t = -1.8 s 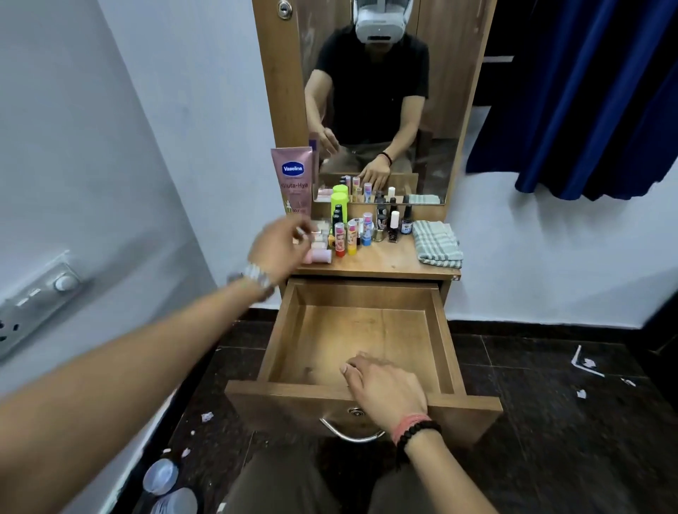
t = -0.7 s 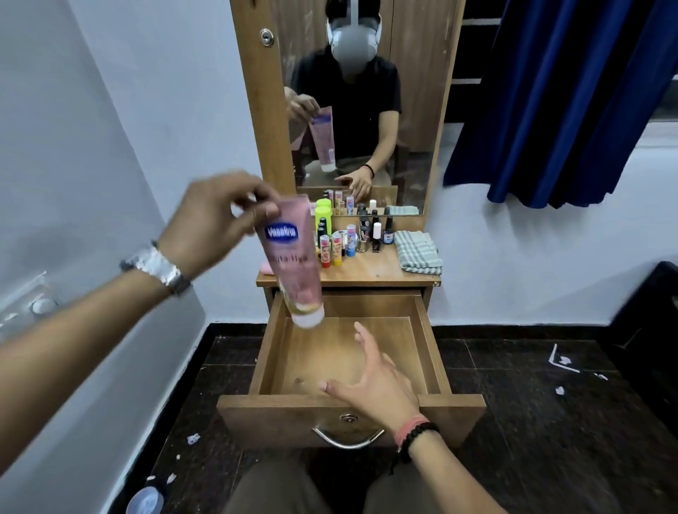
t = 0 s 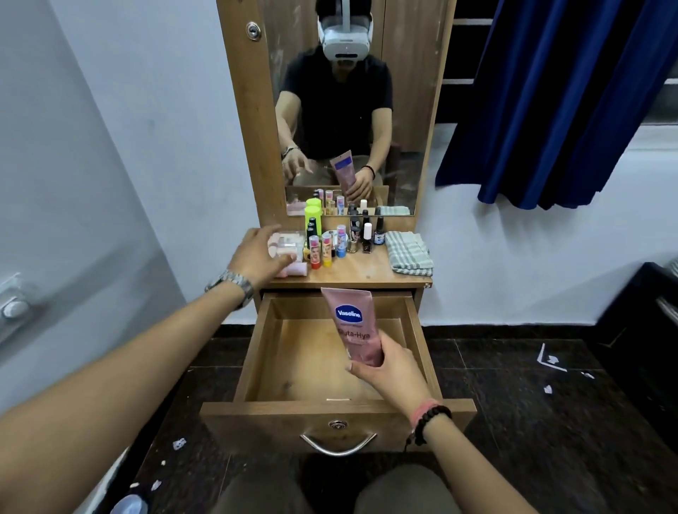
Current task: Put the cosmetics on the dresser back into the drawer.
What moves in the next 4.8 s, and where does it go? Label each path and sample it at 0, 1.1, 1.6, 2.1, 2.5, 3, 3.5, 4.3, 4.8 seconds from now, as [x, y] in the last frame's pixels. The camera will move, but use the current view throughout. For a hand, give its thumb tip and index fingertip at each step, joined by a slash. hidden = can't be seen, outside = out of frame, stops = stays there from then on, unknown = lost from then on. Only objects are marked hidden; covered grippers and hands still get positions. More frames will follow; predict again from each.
pink Vaseline lotion tube: [356, 329] [351, 332] [351, 332] [352, 331] [407, 313] [448, 326] [435, 330] [434, 329] [402, 342]
clear plastic cosmetics case: [285, 247] [285, 243] [273, 247] [233, 231] [237, 262] [348, 350] [370, 356] [387, 343] [382, 356]
left hand: [295, 255]/[282, 227] [297, 257]/[277, 242] [255, 247]/[253, 253] [206, 233]/[206, 238] [203, 264]/[205, 266] [325, 349]/[322, 348] [358, 372]/[344, 349] [375, 353]/[359, 330] [420, 372]/[402, 331]
right hand: [344, 368]/[355, 343] [343, 368]/[356, 352] [343, 369]/[358, 353] [344, 366]/[360, 351] [373, 341]/[394, 324] [417, 353]/[437, 337] [410, 355]/[432, 342] [408, 355]/[431, 340] [395, 374]/[415, 334]

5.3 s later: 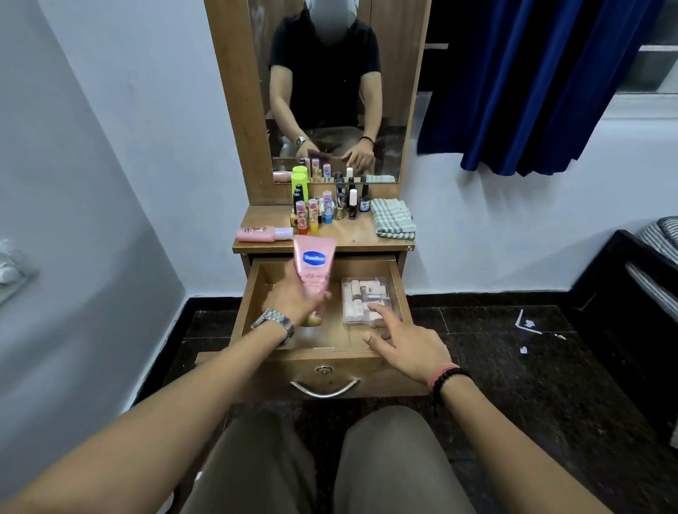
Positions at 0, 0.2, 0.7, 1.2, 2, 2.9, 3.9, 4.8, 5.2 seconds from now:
pink Vaseline lotion tube: [314, 278] [285, 308] [282, 308] [275, 302] [273, 308] stops
pink bottle with lilac cap: [264, 234] [264, 234] [264, 234] [264, 234] [264, 234] [250, 234] [344, 313] [358, 330] [362, 330]
left hand: [330, 293]/[300, 267] [299, 316]/[268, 275] [282, 338]/[293, 317] [274, 323]/[279, 302] [280, 339]/[287, 333] [278, 341]/[279, 350] stops
right hand: [363, 332]/[366, 302] [362, 331]/[365, 304] [365, 330]/[363, 317] [364, 330]/[360, 324] [366, 330]/[365, 333] [267, 239]/[253, 219] [347, 320]/[346, 307] [371, 336]/[366, 309] [355, 310]/[357, 295]

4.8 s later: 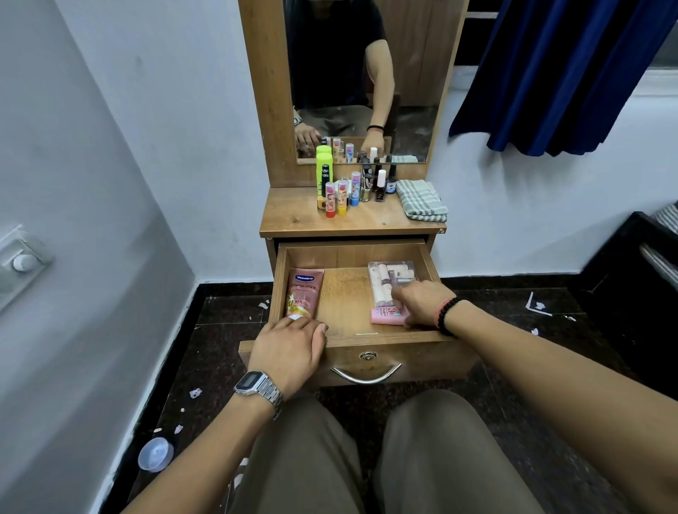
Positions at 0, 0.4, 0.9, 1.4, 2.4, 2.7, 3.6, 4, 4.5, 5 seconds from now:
yellow nail polish bottle: [321, 201] [321, 201] [321, 201] [321, 201] [288, 219] [343, 265] [331, 265] stops
left hand: [322, 325]/[318, 336] [322, 326]/[320, 337] [327, 328]/[333, 331] [327, 329]/[329, 333] [325, 325]/[324, 332] [325, 324]/[324, 329] [324, 324]/[323, 334] [325, 323]/[324, 331] [326, 325]/[322, 336] [327, 326]/[323, 336]
right hand: [406, 322]/[398, 294] [391, 295]/[393, 280] [361, 171]/[353, 168] [319, 170]/[317, 168] [297, 189]/[294, 189] [344, 244]/[341, 246] [333, 248]/[334, 243] [314, 186]/[314, 182] [323, 167]/[319, 165] [324, 170]/[321, 172]

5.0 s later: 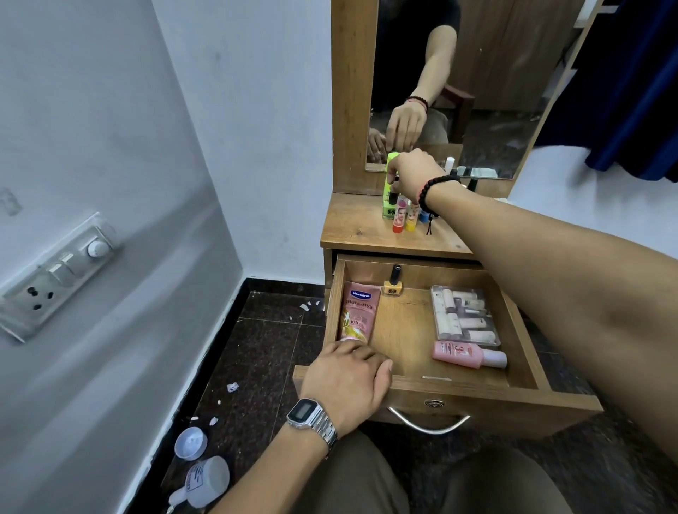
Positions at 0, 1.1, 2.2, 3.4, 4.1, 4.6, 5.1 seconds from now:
green nail polish bottle: [390, 207] [422, 289] [428, 285] stops
beige nail polish bottle: [398, 196] [398, 196] [398, 196] [394, 303] [393, 297] stops
left hand: [391, 362]/[382, 369] [391, 360]/[382, 366] [391, 361]/[381, 371] [390, 361]/[379, 370] [391, 362]/[379, 369] [390, 363]/[382, 370] [403, 346]/[412, 341]
right hand: [399, 181]/[394, 182] [432, 272]/[428, 269] [403, 161]/[394, 157] [404, 282]/[396, 282] [402, 282]/[393, 280] [421, 341]/[419, 328] [476, 365]/[458, 367]

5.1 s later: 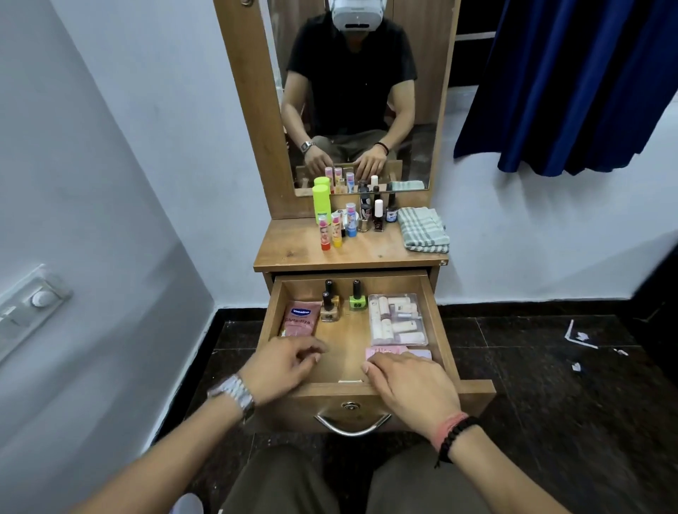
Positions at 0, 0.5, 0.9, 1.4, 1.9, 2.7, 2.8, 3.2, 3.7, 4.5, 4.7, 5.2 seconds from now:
neon green bottle: [322, 203] [322, 203] [315, 205] [315, 258] [352, 310] stops
red lip balm tube: [324, 233] [324, 233] [324, 233] [324, 233] [324, 233] [324, 233] [323, 234] [306, 253] [318, 323] [317, 329] stops
left hand: [318, 355]/[330, 349] [314, 192]/[339, 180] [308, 203]/[316, 190] [314, 254]/[313, 234] [357, 306]/[366, 285] [327, 226]/[326, 205] [324, 224]/[327, 212] [306, 247]/[305, 238] [318, 322]/[318, 306] [313, 254]/[307, 240] [332, 225]/[336, 202] [339, 233]/[341, 218]

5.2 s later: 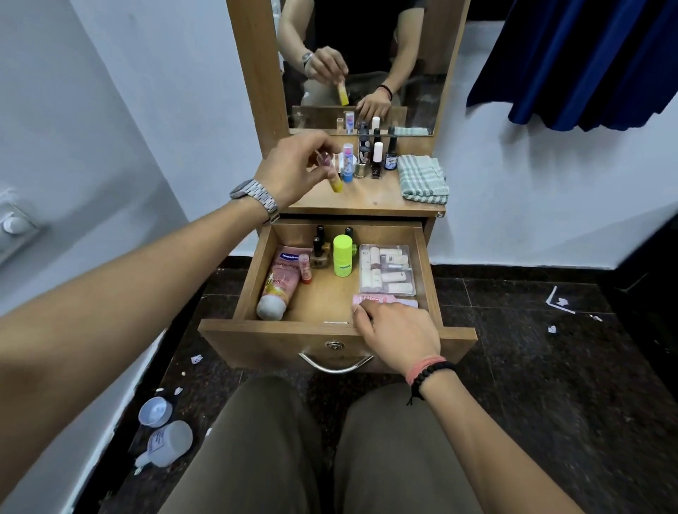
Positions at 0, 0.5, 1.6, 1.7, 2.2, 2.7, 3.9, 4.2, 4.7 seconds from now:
yellow lip balm tube: [332, 174] [324, 265] [327, 270] stops
blue lip balm tube: [347, 163] [347, 163] [347, 163] [347, 163] [349, 165] [363, 172] [350, 270] stops
left hand: [335, 170]/[338, 155] [324, 262]/[336, 239] [337, 199]/[323, 216] [339, 188]/[331, 196] [350, 155]/[356, 141] [359, 159]/[362, 141] [349, 266]/[365, 243] [340, 217]/[347, 208] [330, 182]/[328, 187]

